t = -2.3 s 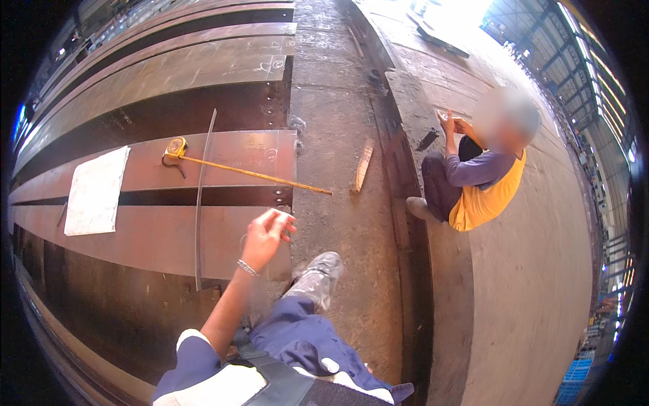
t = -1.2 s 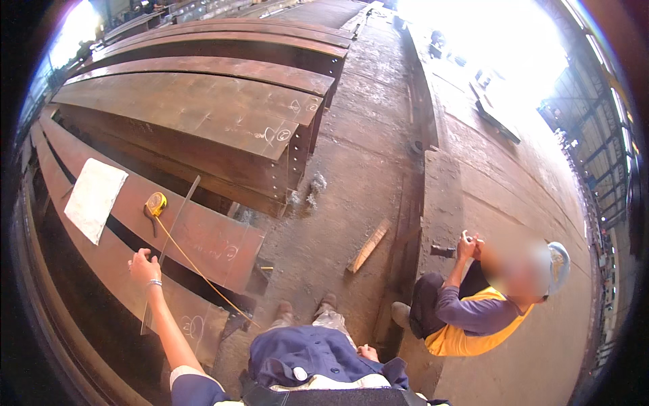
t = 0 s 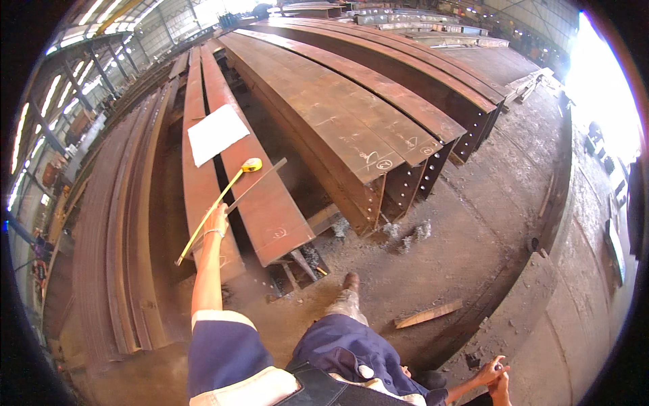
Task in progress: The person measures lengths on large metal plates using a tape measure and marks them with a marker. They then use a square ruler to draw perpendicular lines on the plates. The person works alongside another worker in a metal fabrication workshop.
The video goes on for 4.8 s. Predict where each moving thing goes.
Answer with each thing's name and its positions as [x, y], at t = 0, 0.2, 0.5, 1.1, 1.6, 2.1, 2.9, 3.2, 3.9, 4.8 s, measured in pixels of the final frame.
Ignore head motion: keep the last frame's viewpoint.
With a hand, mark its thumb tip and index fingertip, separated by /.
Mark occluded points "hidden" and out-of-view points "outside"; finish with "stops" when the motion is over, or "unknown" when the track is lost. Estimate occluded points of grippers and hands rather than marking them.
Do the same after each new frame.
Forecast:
L-shaped metal square ruler: [246, 192] [246, 192] [246, 192] [246, 192] [246, 192] [246, 192] [174, 188] [248, 100] hidden hidden
white chalk marker: hidden hidden hidden [316, 186] [293, 214] [240, 214] hidden hidden hidden hidden
left hand: [226, 208]/[223, 208] [228, 222]/[228, 220] [242, 233]/[233, 220] [292, 238]/[274, 232] [278, 279]/[265, 281] [299, 279]/[293, 279] [313, 258]/[309, 261] [305, 270]/[302, 271] [291, 259]/[289, 262] [281, 244]/[278, 246]
right hand: [504, 362]/[501, 366] [501, 354]/[500, 357] [419, 318]/[420, 322] [312, 189]/[313, 190] [291, 220]/[291, 212] [242, 222]/[244, 213] [183, 194]/[186, 192] [228, 85]/[232, 82] [385, 97]/[389, 103] [266, 175]/[246, 172]

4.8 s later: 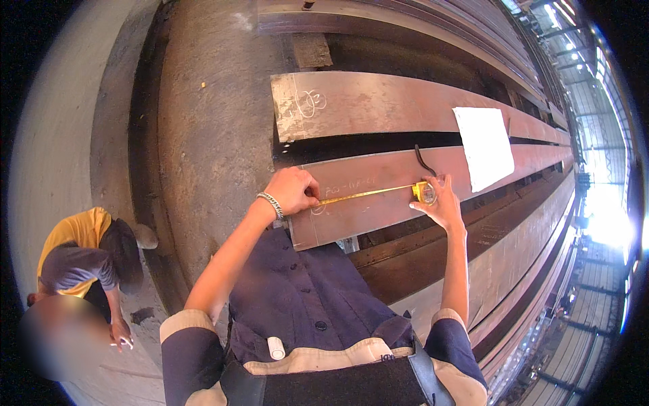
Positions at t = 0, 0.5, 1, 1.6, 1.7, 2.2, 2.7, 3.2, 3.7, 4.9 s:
yellow tape measure: [425, 192] [440, 185] [521, 198] [477, 192] [466, 190] [459, 185] [472, 190] stops
stack of white paper drawings: [485, 147] [485, 147] [485, 147] [485, 147] [485, 147] [485, 147] [485, 147] [483, 141] [481, 138] [491, 281]
left hand: [312, 201]/[312, 196] [306, 199]/[306, 193] [304, 201]/[302, 197] [298, 201]/[297, 196] [297, 202]/[296, 197] [301, 202]/[300, 197] [304, 204]/[301, 199] [300, 204]/[297, 197] [308, 205]/[305, 198] [306, 201]/[309, 196]
right hand: [413, 205]/[427, 178] [433, 195]/[446, 173] [512, 200]/[524, 189] [471, 178]/[477, 190] [464, 175]/[468, 189] [455, 170]/[462, 178] [480, 173]/[478, 184] [470, 168]/[474, 178] [470, 167]/[471, 171] [471, 302]/[471, 313]

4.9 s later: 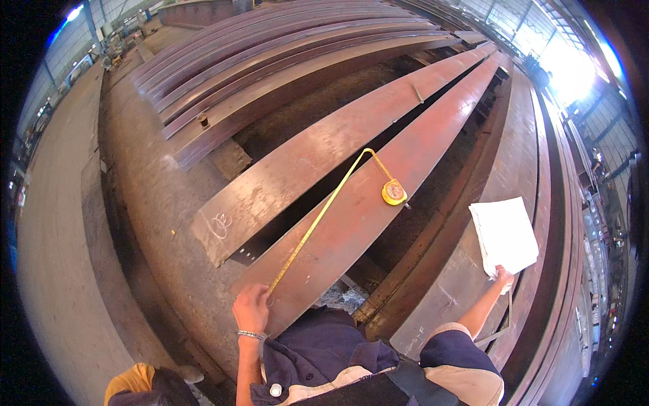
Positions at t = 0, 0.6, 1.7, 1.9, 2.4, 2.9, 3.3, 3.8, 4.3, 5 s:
yellow tape measure: [393, 193] [392, 192] [407, 172] [412, 174] [421, 180] [416, 181] [417, 181] [414, 176] [415, 173] [418, 157]
left hand: [265, 295]/[264, 290] [258, 292]/[261, 285] [270, 288]/[271, 281] [271, 283]/[274, 275] [271, 278]/[274, 271] [271, 282]/[273, 277] [272, 280]/[274, 275] [270, 282]/[273, 277] [271, 283]/[273, 278] [268, 288]/[268, 284]
right hand: [500, 268]/[508, 276] [379, 192]/[398, 178] [408, 169]/[414, 154] [413, 169]/[419, 154] [421, 176]/[428, 161] [417, 176]/[425, 161] [417, 177]/[425, 162] [413, 172]/[425, 158] [414, 170]/[425, 157] [410, 158]/[424, 152]

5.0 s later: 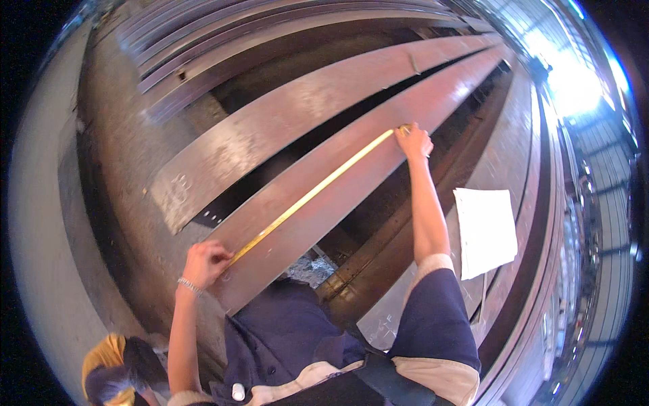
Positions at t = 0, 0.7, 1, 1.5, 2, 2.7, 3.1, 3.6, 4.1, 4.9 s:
yellow tape measure: [406, 131] [416, 121] [414, 112] [415, 108] [410, 112] [415, 116] [408, 122] [407, 122] [410, 117] [411, 117]
left hand: [226, 262]/[226, 257] [223, 264]/[221, 262] [223, 265]/[219, 262] [224, 264]/[221, 262] [227, 266]/[225, 260] [236, 256]/[233, 248] [236, 255]/[236, 248] [236, 253]/[235, 247] [235, 255]/[233, 250] [232, 258]/[231, 253]
right hand: [395, 130]/[411, 126] [406, 126]/[415, 116] [402, 118]/[411, 106] [399, 115]/[414, 108] [408, 114]/[424, 103] [409, 112]/[436, 106] [400, 127]/[417, 118] [411, 115]/[422, 103] [414, 115]/[424, 107] [414, 122]/[417, 115]

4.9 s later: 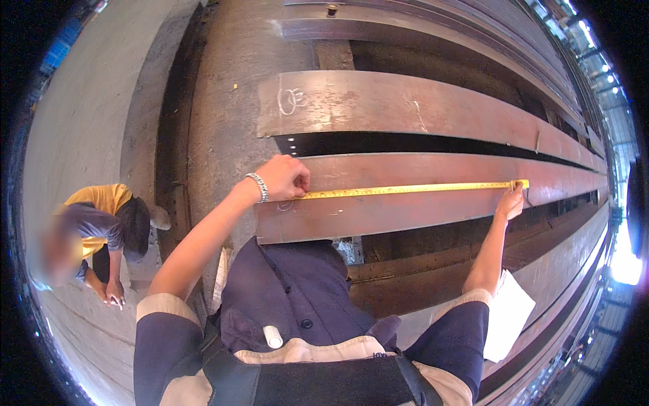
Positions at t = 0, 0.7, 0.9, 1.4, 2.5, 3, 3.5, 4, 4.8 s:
yellow tape measure: [520, 184] [513, 193] [514, 189] [523, 184] [507, 179] stops
white chalk marker: hidden hidden [418, 187] [382, 197] [353, 202] stops
right hand: [511, 189]/[517, 185] [482, 174]/[485, 177] [411, 188]/[419, 182] [382, 201]/[384, 197] [355, 206]/[360, 204] [354, 204]/[359, 201] stops

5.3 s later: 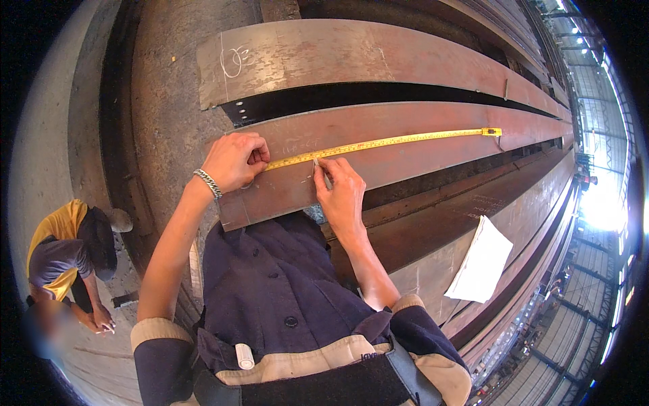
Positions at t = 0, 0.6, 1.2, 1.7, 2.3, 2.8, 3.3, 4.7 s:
yellow tape measure: [490, 131] [491, 132] [495, 132] [508, 137] [502, 137] [495, 132] stops
white chalk marker: [316, 162] [317, 162] [373, 164] [454, 145] [455, 139] [456, 137] [459, 137] [462, 136]
right hand: [320, 168]/[323, 160] [320, 169]/[322, 161] [377, 169]/[380, 166] [454, 149]/[457, 147] [457, 146]/[459, 142] [457, 144]/[461, 140] [461, 142]/[463, 141] [463, 142]/[464, 141]

